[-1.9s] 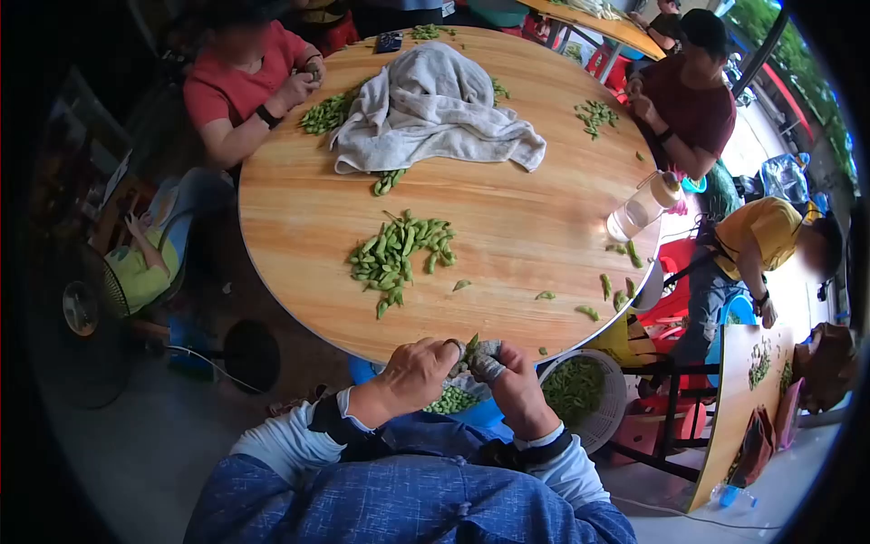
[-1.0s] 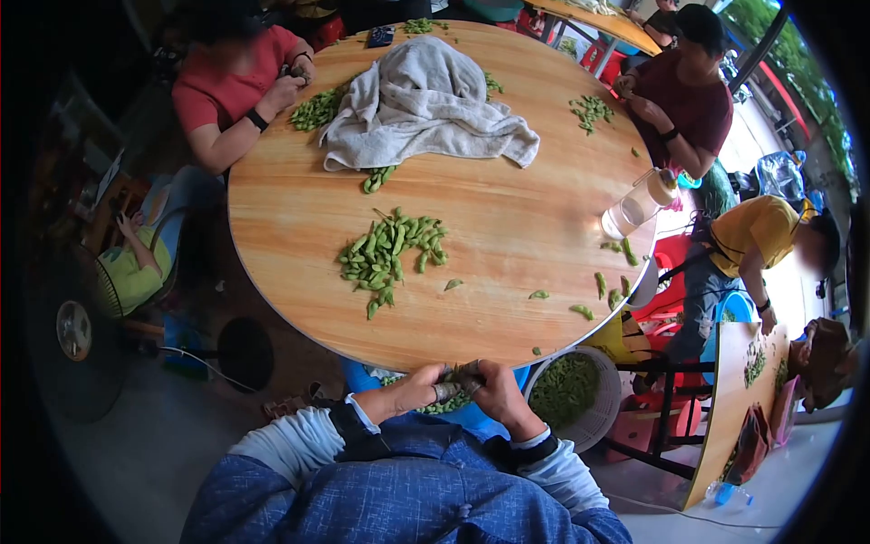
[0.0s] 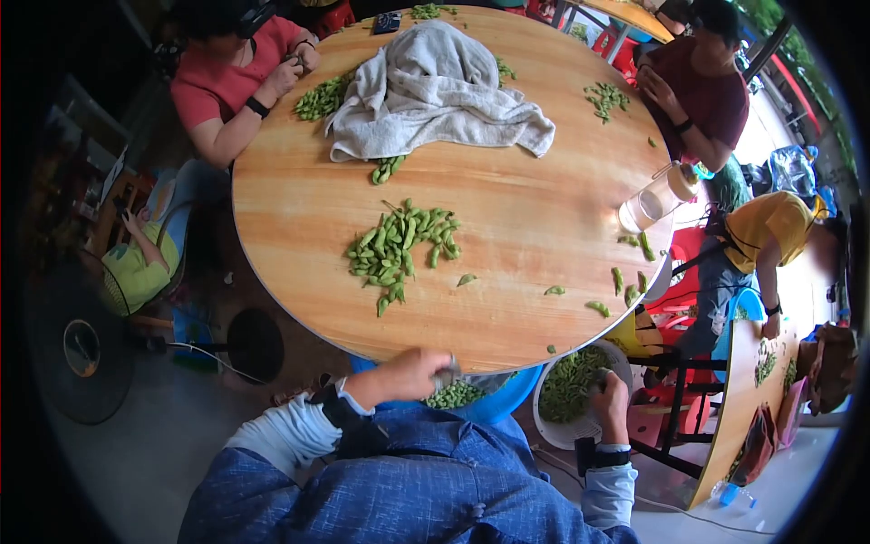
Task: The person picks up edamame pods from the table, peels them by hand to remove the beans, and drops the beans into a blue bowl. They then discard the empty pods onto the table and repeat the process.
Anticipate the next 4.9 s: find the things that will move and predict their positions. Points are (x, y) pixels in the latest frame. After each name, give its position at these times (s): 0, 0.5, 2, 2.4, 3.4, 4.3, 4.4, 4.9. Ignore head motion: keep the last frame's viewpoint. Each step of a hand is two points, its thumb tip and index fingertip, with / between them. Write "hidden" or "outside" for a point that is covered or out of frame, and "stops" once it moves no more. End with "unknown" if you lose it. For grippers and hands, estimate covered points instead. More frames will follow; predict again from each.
green edamame pod: hidden (431, 263) (470, 378) (470, 379) (453, 376) (586, 358) hidden hidden
green edamame pod: hidden (453, 277) (453, 277) (453, 277) (453, 277) (451, 269) (456, 259) (467, 340)
left hand: (453, 380)/(456, 370) (440, 275)/(437, 276) (449, 390)/(449, 381) (464, 391)/(458, 392) (448, 373)/(447, 384) (457, 282)/(447, 273) (462, 270)/(452, 260) (464, 345)/(459, 331)
right hand: (594, 383)/(595, 377) (528, 363)/(526, 354) (487, 382)/(476, 380) (484, 381)/(476, 374) (465, 375)/(460, 374) (579, 366)/(583, 356) (550, 370)/(551, 361) (480, 341)/(472, 330)

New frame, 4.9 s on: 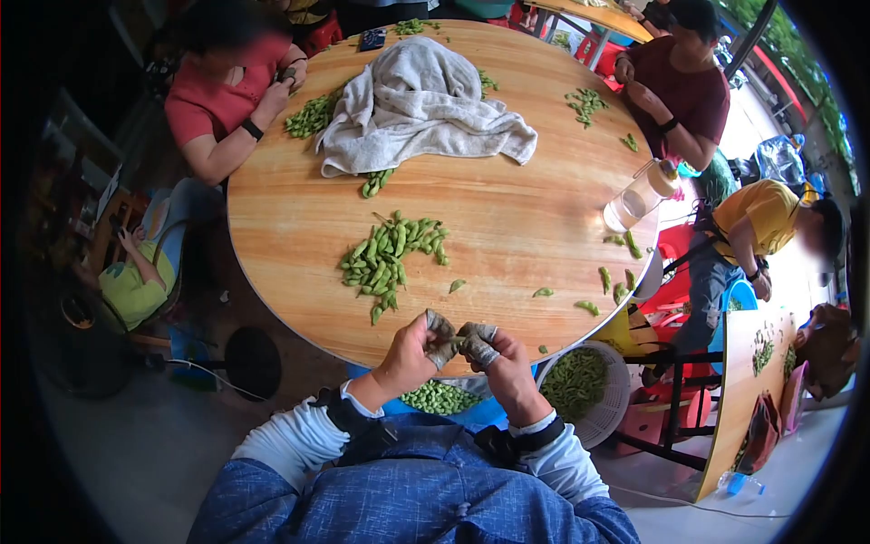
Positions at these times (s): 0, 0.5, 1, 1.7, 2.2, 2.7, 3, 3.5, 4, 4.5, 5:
green edamame pod: (457, 340) (457, 351) (460, 361) (459, 365) (463, 363) (443, 362) (569, 366) hidden hidden hidden hidden
left hand: (455, 346)/(449, 333) (454, 356)/(454, 361) (462, 374)/(458, 368) (453, 379)/(456, 366) (454, 364)/(457, 358) (437, 360)/(449, 358) (425, 401)/(431, 399) (432, 373)/(431, 365) (434, 377)/(436, 377) (501, 409)/(492, 418) (431, 398)/(437, 389)
right hand: (470, 341)/(462, 332) (483, 347)/(478, 338) (477, 365)/(466, 363) (471, 370)/(465, 367) (474, 368)/(468, 361) (461, 365)/(459, 360) (581, 350)/(573, 347) (541, 409)/(537, 407) (528, 411)/(527, 405) (512, 400)/(511, 394) (531, 347)/(532, 334)

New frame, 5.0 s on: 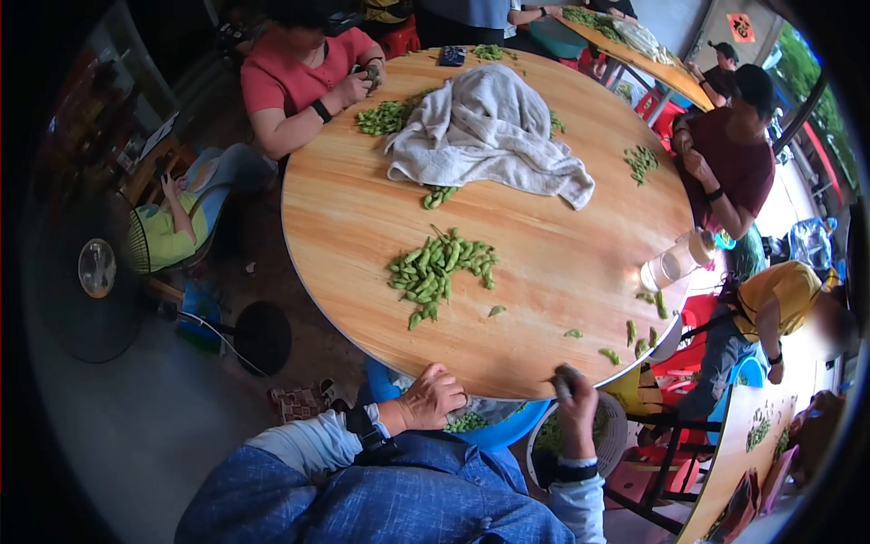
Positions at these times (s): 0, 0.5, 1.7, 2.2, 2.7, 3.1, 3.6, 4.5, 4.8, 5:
small green edamame pod: (498, 310) (519, 319) (596, 327) stops
green edamame pod: hidden (414, 319) (467, 354) (475, 361) (488, 362) (491, 367) (484, 368) (472, 373) (463, 370) (463, 366)
left hand: (451, 410)/(459, 403) (410, 327)/(406, 319) (463, 357)/(464, 358) (472, 371)/(473, 376) (478, 369)/(476, 369) (483, 373)/(479, 376) (476, 384)/(473, 365) (469, 383)/(471, 378) (456, 376)/(456, 371) (459, 373)/(460, 376)
right hand: (556, 381)/(559, 370) (520, 328)/(517, 314) (482, 351)/(476, 341) (486, 366)/(484, 350) (501, 374)/(493, 367) (500, 373)/(494, 367) (497, 372)/(492, 365) (483, 377)/(480, 373) (471, 379)/(468, 375) (472, 376)/(471, 371)

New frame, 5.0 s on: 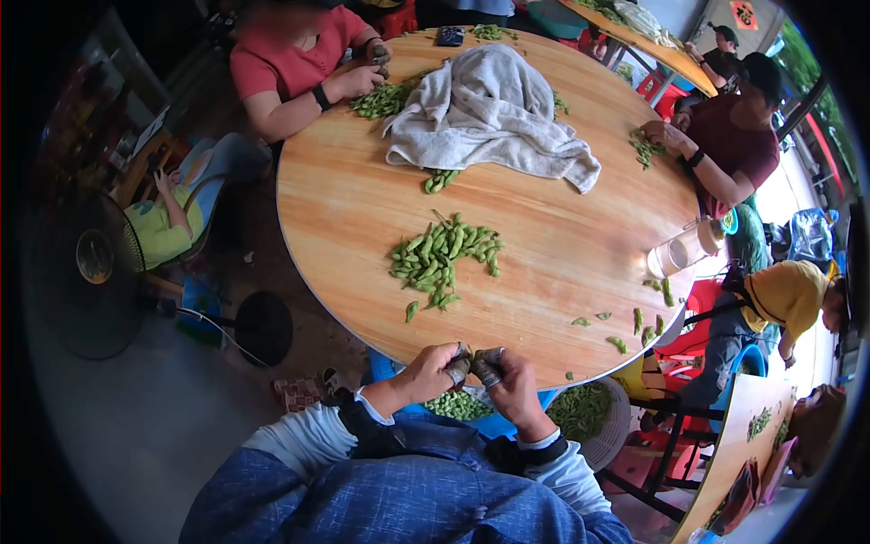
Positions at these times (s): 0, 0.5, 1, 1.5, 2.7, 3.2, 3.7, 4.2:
green edamame pod: (469, 358) (511, 323) (534, 301) stops
green edamame pod: hidden hidden (453, 302) (457, 303) (493, 368) (491, 368) (488, 366) (476, 375)
left hand: (466, 367)/(466, 370) (452, 407)/(463, 395) (434, 355)/(439, 349) (444, 303)/(452, 296) (486, 377)/(489, 373) (475, 378)/(478, 366) (477, 357)/(480, 371) (469, 378)/(469, 386)
right hand: (479, 369)/(478, 364) (509, 338)/(509, 323) (541, 333)/(538, 331) (536, 364)/(537, 354) (506, 373)/(501, 367) (499, 373)/(495, 369) (503, 376)/(494, 367) (487, 383)/(482, 379)

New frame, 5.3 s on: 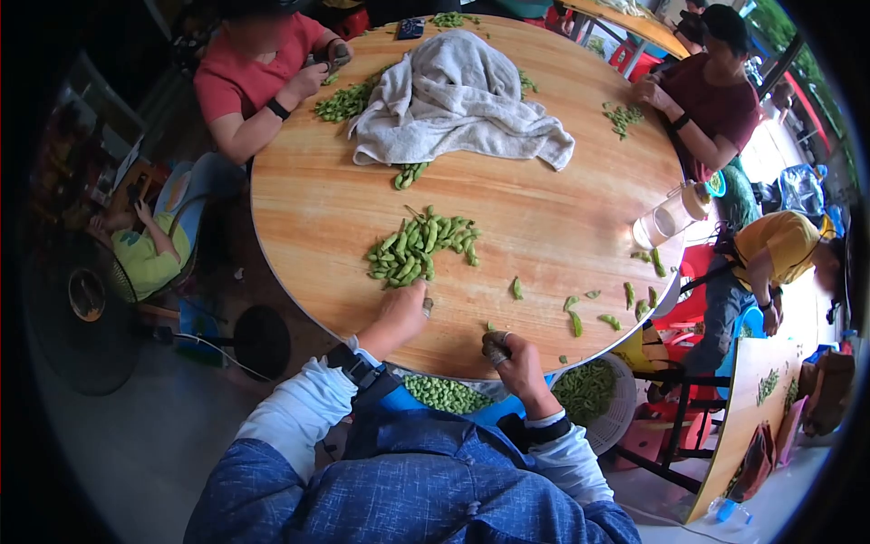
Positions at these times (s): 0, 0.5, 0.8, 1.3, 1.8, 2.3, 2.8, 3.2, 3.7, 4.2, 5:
green edamame pod: (517, 288) (517, 288) (517, 288) (517, 288) (517, 288) (517, 288) (517, 288) (514, 277) (589, 297) stops
green edamame pod: (424, 301) (471, 344) (474, 352) (478, 352) (477, 351) (459, 358) (509, 287) (508, 293) (576, 307) stops
green edamame pod: (393, 311) (393, 311) (393, 311) (393, 311) (393, 311) (393, 311) (393, 311) (392, 303) (391, 293) (445, 339) (461, 354)
left hand: (427, 301)/(420, 292) (462, 347)/(459, 333) (465, 363)/(466, 345) (469, 366)/(463, 344) (470, 360)/(469, 364) (457, 365)/(464, 362) (439, 419)/(462, 405) (425, 390)/(433, 384) (394, 293)/(390, 285) (430, 348)/(429, 341) (443, 363)/(442, 352)
right hand: (487, 351)/(486, 337) (485, 349)/(473, 347) (484, 359)/(476, 358) (488, 353)/(484, 353) (484, 361)/(479, 354) (473, 370)/(471, 363) (433, 332)/(421, 319) (508, 318)/(504, 308) (520, 350)/(514, 344) (461, 342)/(451, 341) (472, 354)/(466, 355)

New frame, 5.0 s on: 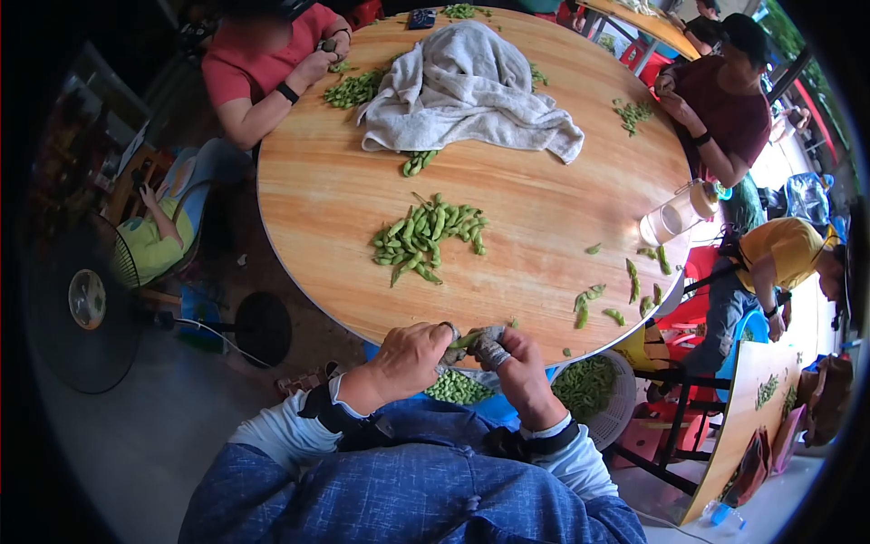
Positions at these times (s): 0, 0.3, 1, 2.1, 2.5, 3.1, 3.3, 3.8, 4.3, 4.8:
green edamame pod: (466, 341) (467, 341) (457, 355) (570, 294) stops
green edamame pod: hidden hidden hidden hidden (411, 261) (458, 310) (461, 325) (478, 338) (479, 345) (483, 345)
left hand: (447, 351)/(447, 340) (446, 339)/(453, 355) (452, 350)/(455, 361) (418, 263)/(409, 247) (407, 268)/(404, 256) (450, 302)/(459, 298) (439, 301)/(454, 327) (476, 352)/(473, 343) (449, 355)/(456, 345) (453, 354)/(457, 348)
right hand: (478, 342)/(472, 343) (479, 350)/(470, 342) (473, 355)/(464, 354) (542, 330)/(551, 315) (469, 342)/(471, 326) (453, 332)/(452, 311) (478, 333)/(475, 314) (493, 346)/(485, 337) (489, 352)/(480, 349) (492, 350)/(484, 349)

